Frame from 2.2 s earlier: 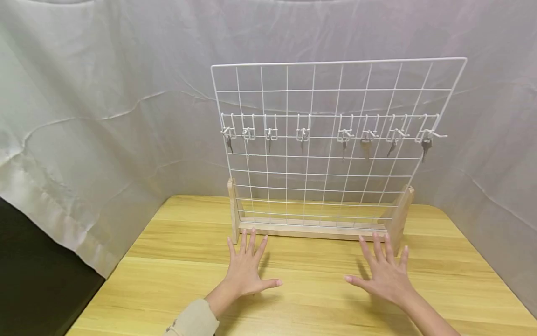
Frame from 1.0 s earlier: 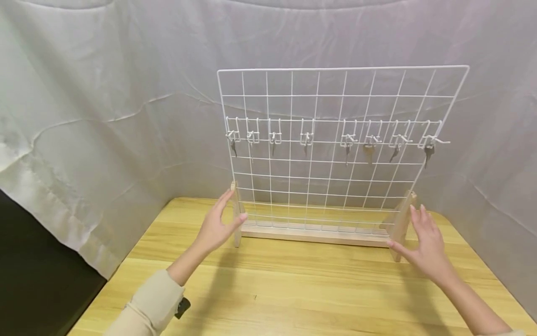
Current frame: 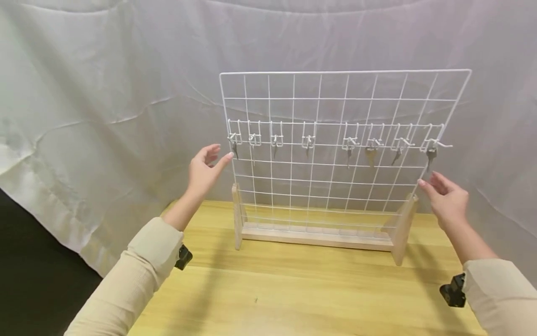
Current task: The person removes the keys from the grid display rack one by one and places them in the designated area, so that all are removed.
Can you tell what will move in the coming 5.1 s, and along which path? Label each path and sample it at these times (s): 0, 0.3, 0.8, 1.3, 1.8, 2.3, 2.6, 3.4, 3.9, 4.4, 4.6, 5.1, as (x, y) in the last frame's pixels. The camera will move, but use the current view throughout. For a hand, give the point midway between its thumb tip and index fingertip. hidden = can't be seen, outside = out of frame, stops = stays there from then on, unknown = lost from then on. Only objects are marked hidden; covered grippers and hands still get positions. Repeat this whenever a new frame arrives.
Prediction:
silver key with ring: (235, 149) (235, 149) (236, 150) (235, 149) (235, 150) (232, 150) (230, 152) (249, 189) (256, 229) (255, 261) (252, 268) (254, 279)
left hand: (227, 150) (231, 147) (234, 143) (233, 141) (232, 141) (227, 140) (226, 141) (246, 181) (254, 219) (256, 250) (254, 257) (255, 266)

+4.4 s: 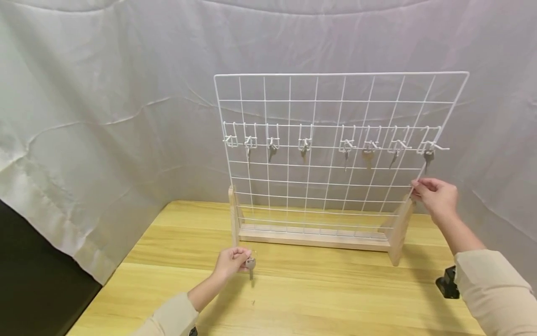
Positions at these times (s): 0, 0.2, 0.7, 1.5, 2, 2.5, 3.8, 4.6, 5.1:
silver key with ring: (251, 265) (249, 272) (250, 284) (253, 283) stops
left hand: (252, 253) (251, 261) (251, 270) (254, 272) (258, 270) (258, 267) (247, 172) (248, 146) (248, 147)

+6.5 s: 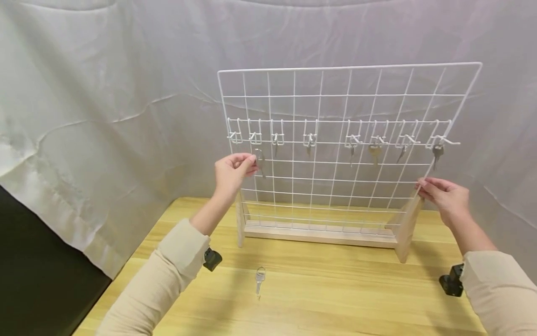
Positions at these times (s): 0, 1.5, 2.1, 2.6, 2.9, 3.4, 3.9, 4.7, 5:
silver key with ring: (261, 163) (280, 261) (284, 279) (282, 282) (284, 283) (285, 283) (285, 279) stops
left hand: (257, 158) (278, 253) (283, 272) (279, 276) (280, 278) (281, 276) (290, 299) (285, 304) (285, 282)

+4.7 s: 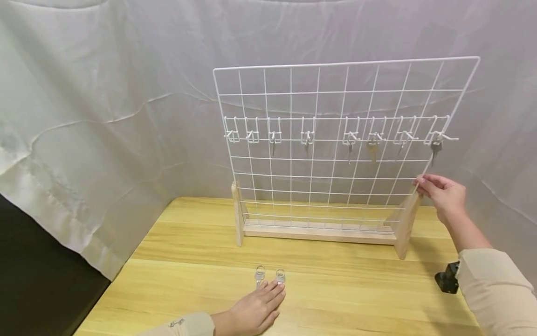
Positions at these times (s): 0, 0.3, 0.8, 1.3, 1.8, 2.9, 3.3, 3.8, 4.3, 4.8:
silver key with ring: (274, 147) (274, 147) (274, 147) (274, 147) (274, 147) (275, 149) (275, 150) (271, 148) (278, 163) (288, 205)
left hand: (284, 302) (284, 280) (279, 216) (278, 157) (276, 140) (275, 141) (275, 142) (271, 138) (275, 155) (286, 196)

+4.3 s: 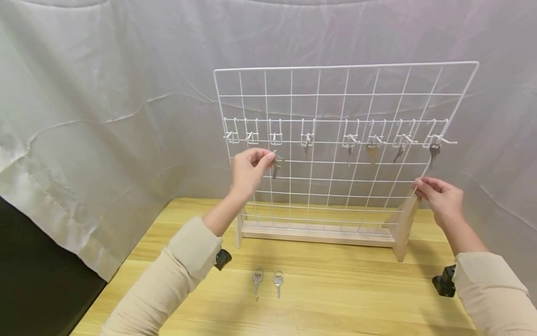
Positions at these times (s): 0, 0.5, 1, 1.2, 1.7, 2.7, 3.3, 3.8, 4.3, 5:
silver key with ring: (277, 164) (287, 206) (291, 239) (292, 256) (297, 279) (298, 287) stops
left hand: (275, 156) (285, 198) (289, 231) (290, 249) (295, 269) (296, 279) (296, 279) (296, 277) (295, 274) (297, 221)

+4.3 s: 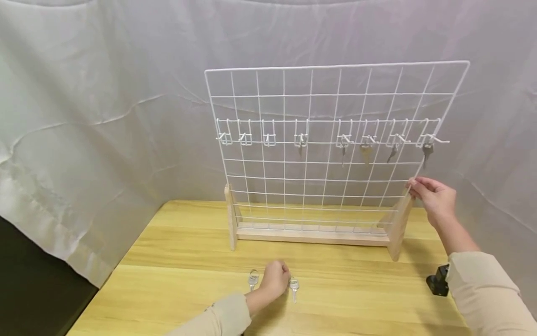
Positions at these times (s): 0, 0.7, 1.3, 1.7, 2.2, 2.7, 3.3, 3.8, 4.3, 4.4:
silver key with ring: (300, 149) (300, 149) (300, 149) (300, 149) (301, 150) (303, 151) (301, 152) (303, 154) (308, 176) (308, 183)
left hand: (291, 276) (292, 223) (292, 168) (298, 144) (300, 140) (301, 142) (298, 144) (299, 145) (305, 166) (306, 174)

